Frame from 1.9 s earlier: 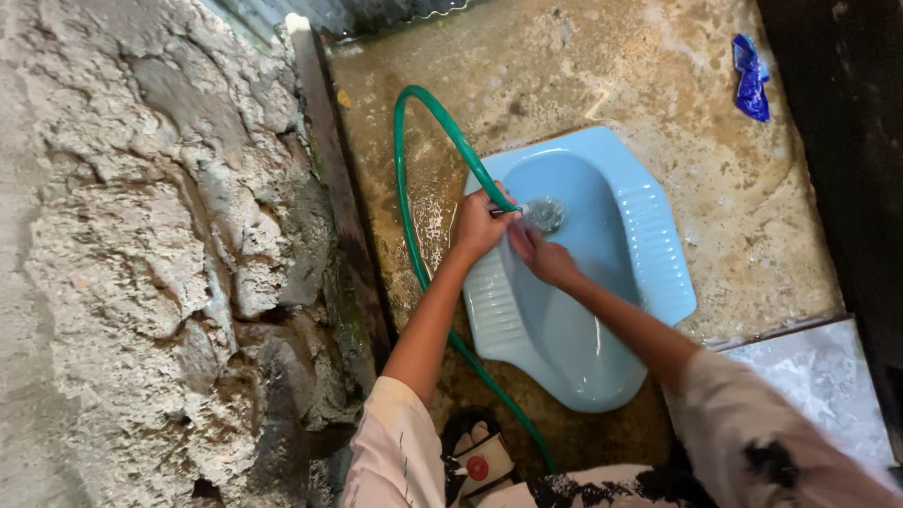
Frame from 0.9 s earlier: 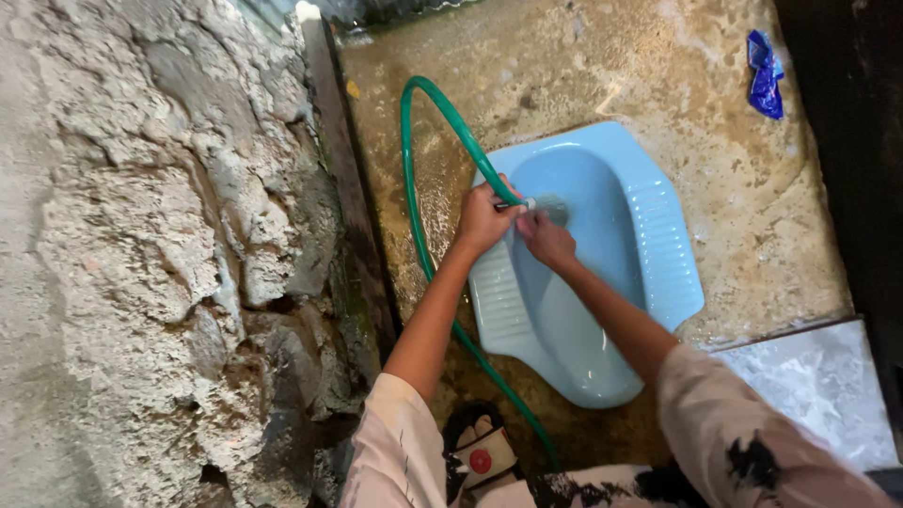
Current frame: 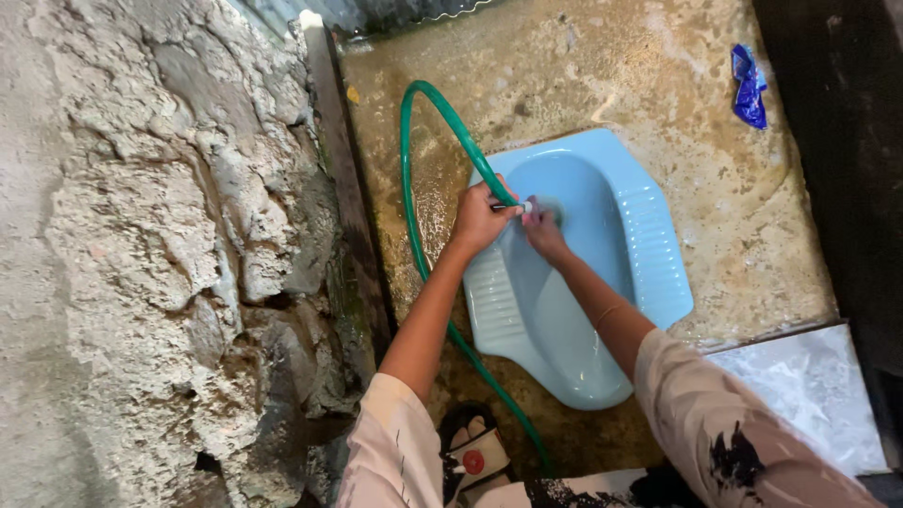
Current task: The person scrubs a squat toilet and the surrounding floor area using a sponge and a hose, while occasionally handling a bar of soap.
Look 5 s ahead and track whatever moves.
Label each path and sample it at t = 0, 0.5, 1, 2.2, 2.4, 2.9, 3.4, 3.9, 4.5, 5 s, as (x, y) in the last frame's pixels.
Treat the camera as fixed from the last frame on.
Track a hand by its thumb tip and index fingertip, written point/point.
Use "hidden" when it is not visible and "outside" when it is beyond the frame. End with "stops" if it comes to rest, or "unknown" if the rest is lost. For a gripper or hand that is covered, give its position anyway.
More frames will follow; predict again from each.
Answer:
green water hose: (418, 86) (404, 75) (425, 86) (350, 161) (318, 156) (373, 96) (317, 100) (353, 97) (400, 83) (497, 62)
pink scrubbing sponge: (531, 212) (516, 201) (477, 225) (421, 300) (402, 318) (413, 238) (444, 166) (531, 117) (579, 148) (710, 149)
left hand: (521, 209)/(511, 197) (490, 204)/(480, 187) (447, 236)/(446, 210) (397, 277)/(392, 260) (390, 269)/(382, 252) (383, 257)/(373, 237) (396, 228)/(387, 215) (484, 189)/(471, 183) (558, 129)/(544, 127) (653, 122)/(640, 115)
right hand: (517, 217)/(533, 215) (504, 228)/(524, 201) (497, 251)/(489, 222) (427, 296)/(407, 286) (437, 310)/(414, 294) (440, 249)/(427, 230) (464, 190)/(465, 172) (539, 140)/(551, 130) (582, 154)/(587, 137) (685, 177)/(695, 147)

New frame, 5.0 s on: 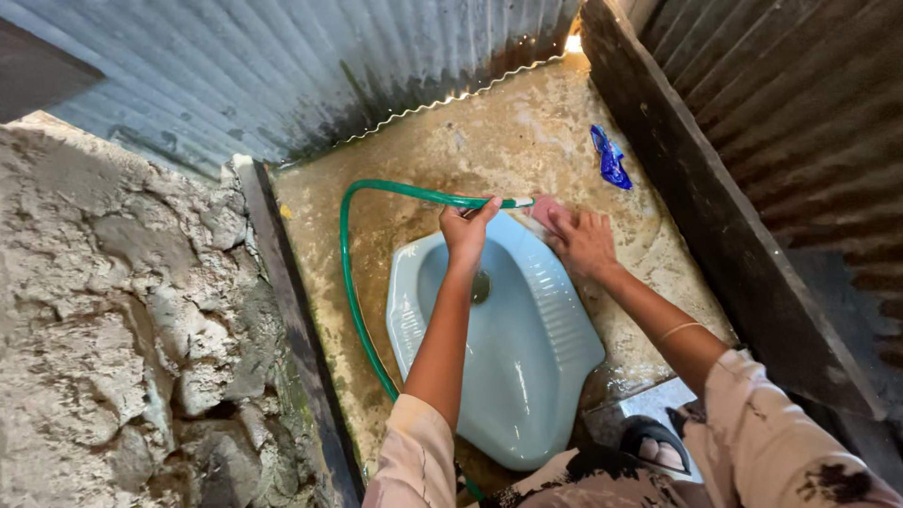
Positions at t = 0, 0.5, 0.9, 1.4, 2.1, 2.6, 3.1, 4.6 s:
green water hose: (356, 186) (390, 193) (402, 223) (410, 241) (388, 232) (365, 217) (365, 202) (377, 179)
pink scrubbing sponge: (549, 213) (558, 212) (558, 212) (558, 212) (558, 212) (546, 178) (494, 145) (510, 90)
left hand: (497, 202)/(486, 199) (471, 223)/(474, 212) (509, 238)/(495, 216) (555, 282)/(535, 269) (516, 226)/(506, 221) (471, 174)/(466, 180) (453, 143)/(452, 150) (458, 114)/(458, 104)
right hand: (549, 235)/(550, 209) (573, 187)/(566, 191) (597, 175)/(589, 178) (602, 179)/(598, 180) (589, 168)/(583, 164) (541, 206)/(543, 182) (510, 157)/(508, 136) (523, 117)/(527, 93)

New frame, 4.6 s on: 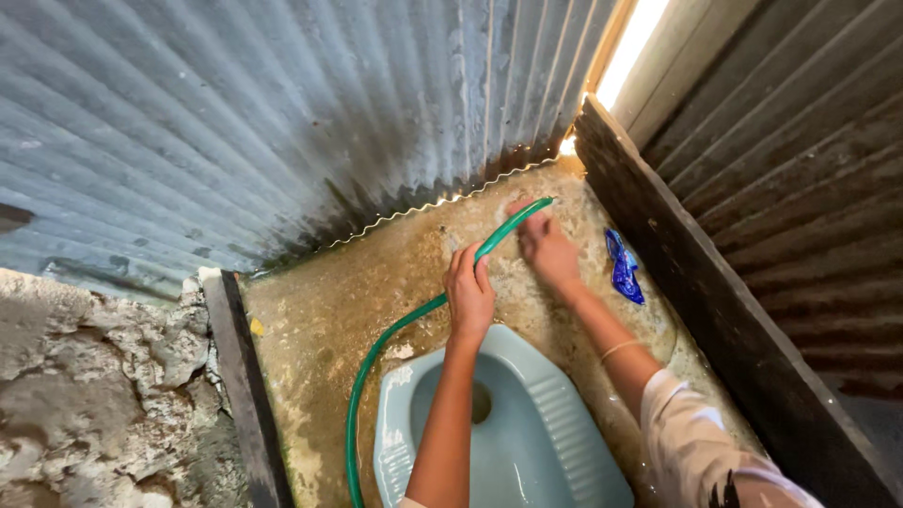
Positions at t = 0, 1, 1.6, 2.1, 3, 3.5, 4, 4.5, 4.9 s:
green water hose: (392, 330) (281, 355) (217, 402) (174, 438) (223, 410) (303, 388) (387, 384) (437, 382) (450, 377)
pink scrubbing sponge: (525, 216) (449, 227) (397, 249) (343, 270) (439, 290) (510, 325) (573, 361) (667, 354) (655, 369)
left hand: (482, 256)/(481, 244) (369, 285)/(362, 268) (312, 315)/(301, 303) (263, 346)/(253, 335) (334, 356)/(327, 339) (431, 355)/(428, 341) (533, 362)/(516, 349) (591, 354)/(572, 341) (606, 362)/(589, 349)
right hand: (534, 234)/(537, 211) (454, 247)/(459, 230) (411, 257)/(415, 236) (367, 281)/(367, 262) (450, 307)/(451, 282) (521, 329)/(525, 299) (578, 363)/(584, 332) (632, 367)/(647, 339) (637, 385)/(650, 361)

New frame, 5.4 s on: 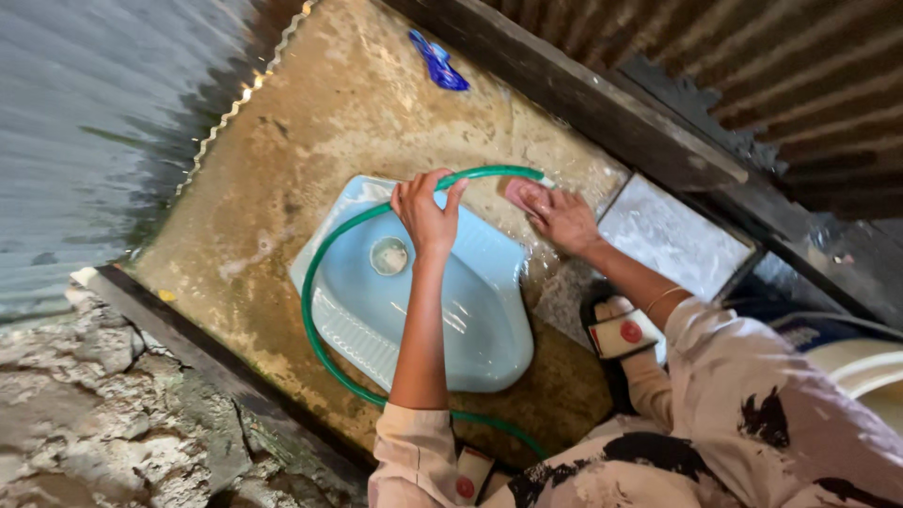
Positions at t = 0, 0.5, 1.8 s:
pink scrubbing sponge: (526, 195) (559, 183) (536, 213)
left hand: (466, 182)/(450, 176) (471, 197)/(455, 190) (487, 194)/(472, 188)
right hand: (536, 212)/(533, 188) (549, 217)/(550, 196) (531, 231)/(537, 215)

